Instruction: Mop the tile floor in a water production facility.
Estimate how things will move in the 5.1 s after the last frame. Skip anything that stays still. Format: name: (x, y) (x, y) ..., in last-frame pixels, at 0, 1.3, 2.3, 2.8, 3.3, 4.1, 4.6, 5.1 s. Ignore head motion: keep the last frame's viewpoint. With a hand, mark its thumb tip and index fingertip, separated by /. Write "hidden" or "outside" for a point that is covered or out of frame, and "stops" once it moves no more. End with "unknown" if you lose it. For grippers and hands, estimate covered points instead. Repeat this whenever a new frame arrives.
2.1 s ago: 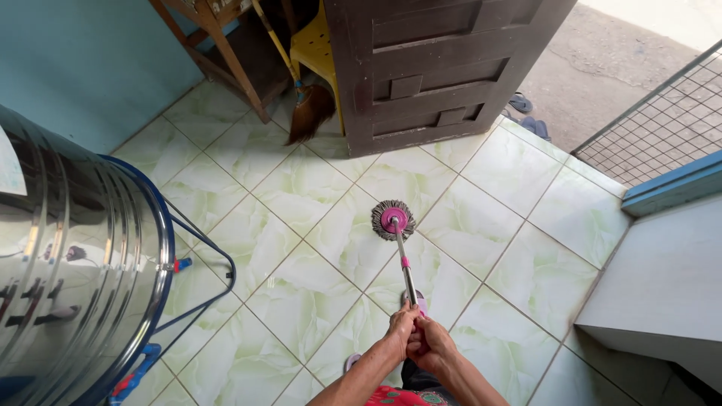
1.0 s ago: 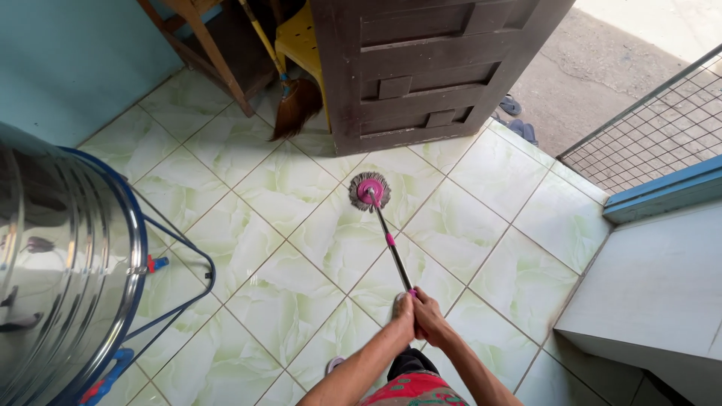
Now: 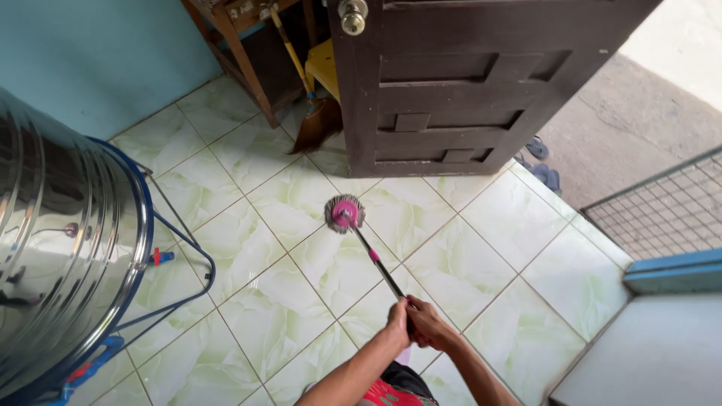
pink spin mop: (373, 255) (345, 194) (281, 269) (326, 267) (285, 246) (281, 256) (205, 289) (136, 304)
left hand: (405, 297)/(420, 305) (380, 223)/(391, 226) (326, 286)/(344, 282) (394, 262)/(405, 252) (345, 248)/(353, 239) (327, 225)/(340, 216) (264, 280)/(275, 277) (198, 283)/(209, 272)
right hand: (408, 304)/(402, 296) (386, 219)/(381, 217) (334, 287)/(325, 286) (393, 250)/(385, 255) (348, 238)/(345, 245) (332, 219)/(325, 224) (259, 277)/(255, 279) (183, 281)/(181, 282)

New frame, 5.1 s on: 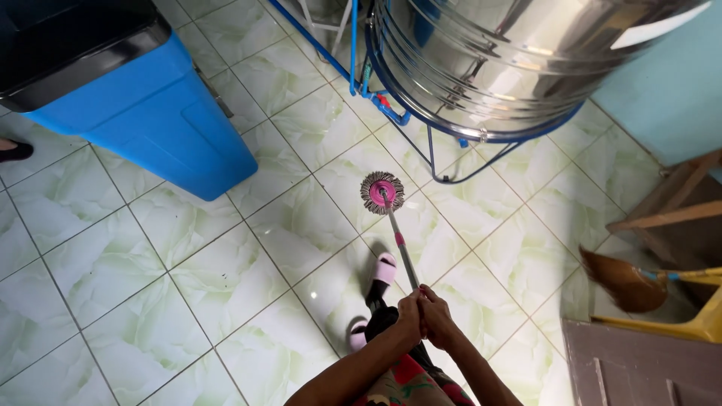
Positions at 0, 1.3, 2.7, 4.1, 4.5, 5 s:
pink spin mop: (399, 239) (331, 150) (249, 111) (212, 21) (205, 16) (189, 2)
left hand: (416, 288)/(427, 298) (366, 185)/(377, 191) (287, 130)/(297, 144) (234, 32)/(233, 45) (228, 28)/(227, 38) (212, 19)/(212, 34)
right hand: (419, 295)/(419, 284) (366, 181)/(363, 173) (288, 128)/(287, 130) (237, 37)/(240, 42) (223, 24)/(228, 28) (209, 12)/(207, 15)

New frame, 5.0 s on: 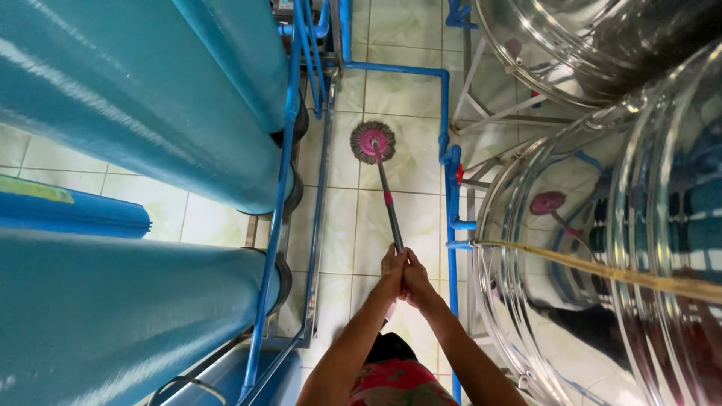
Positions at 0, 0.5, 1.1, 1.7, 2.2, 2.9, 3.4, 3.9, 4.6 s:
pink spin mop: (388, 198) (389, 173) (382, 112) (383, 98) (407, 157) (435, 134) (448, 107) (433, 168) (457, 79)
left hand: (403, 249)/(393, 244) (405, 230)/(396, 224) (394, 172)/(386, 168) (395, 154)/(386, 150) (411, 216)/(400, 206) (428, 192)/(418, 182) (445, 163)/(440, 162) (433, 231)/(422, 221) (457, 131)/(456, 135)
right hand: (405, 261)/(399, 250) (407, 241)/(407, 227) (395, 173)/(393, 169) (395, 158)/(391, 153) (405, 229)/(410, 223) (426, 191)/(422, 185) (446, 162)/(439, 156) (428, 237)/(428, 232) (449, 139)/(447, 127)

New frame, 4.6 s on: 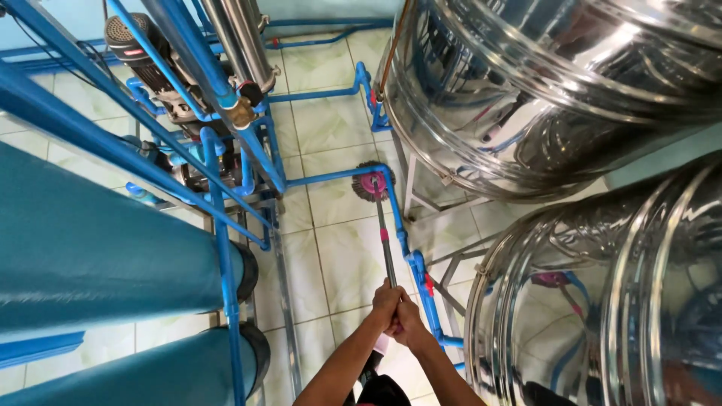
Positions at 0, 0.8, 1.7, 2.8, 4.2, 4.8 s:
pink spin mop: (384, 233) (401, 323) (404, 291) (415, 366) (384, 146) (366, 110)
left hand: (401, 289)/(401, 292) (436, 401)/(416, 382) (428, 357)/(421, 351) outside/(440, 405) (438, 206)/(437, 208) (376, 147)/(378, 153)
right hand: (397, 300)/(390, 287) (425, 388)/(416, 382) (429, 365)/(418, 362) outside (442, 212)/(431, 205) (380, 154)/(380, 152)

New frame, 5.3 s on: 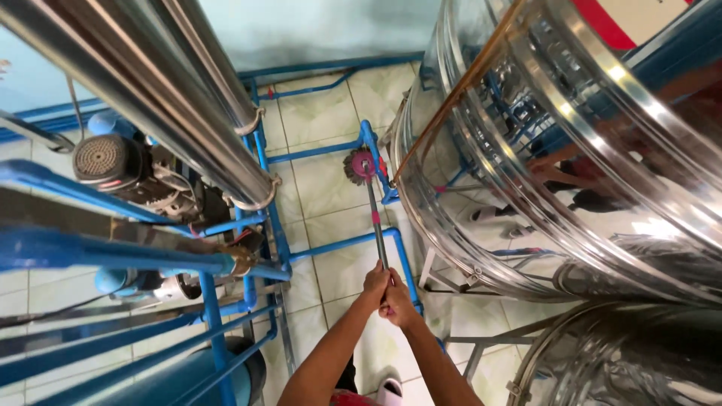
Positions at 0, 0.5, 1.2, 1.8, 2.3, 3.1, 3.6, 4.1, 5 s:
pink spin mop: (376, 217) (387, 290) (358, 204) (348, 297) (309, 234) (335, 292) (317, 225) (366, 267) (367, 249)
left hand: (388, 271)/(384, 260) (422, 357)/(409, 349) (379, 248)/(366, 248) (400, 342)/(413, 355) (344, 267)/(337, 267) (369, 348)/(362, 336) (344, 262)/(346, 260) (387, 329)/(378, 315) (397, 297)/(398, 308)
right hand: (385, 290)/(387, 268) (427, 369)/(422, 353) (378, 256)/(372, 254) (405, 355)/(401, 344) (349, 276)/(343, 273) (373, 355)/(370, 355) (345, 272)/(341, 272) (388, 338)/(384, 333) (395, 305)/(399, 313)

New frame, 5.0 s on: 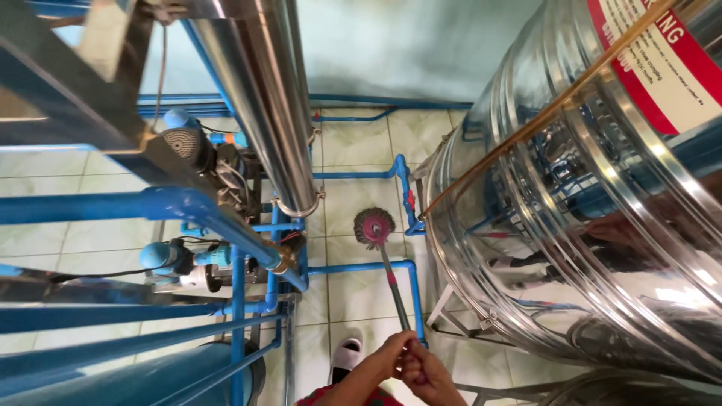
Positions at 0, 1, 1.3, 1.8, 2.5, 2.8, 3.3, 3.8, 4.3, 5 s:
pink spin mop: (391, 280) (380, 193) (358, 140) (348, 117) (338, 91) (333, 94) (332, 136) (305, 91) (363, 125) (378, 100)
left hand: (414, 333)/(413, 345) (416, 248)/(417, 252) (389, 177)/(391, 188) (361, 138)/(366, 142) (346, 102)/(348, 107) (340, 115)/(347, 117) (359, 168)/(373, 177) (317, 116)/(324, 119) (378, 156)/(377, 157) (376, 131)/(378, 138)
right hand: (412, 340)/(415, 348) (418, 261)/(414, 255) (392, 192)/(385, 187) (364, 148)/(362, 149) (350, 114)/(348, 117) (342, 117)/(342, 123) (362, 164)/(358, 161) (321, 121)/(320, 122) (383, 163)/(380, 162) (379, 133)/(379, 133)

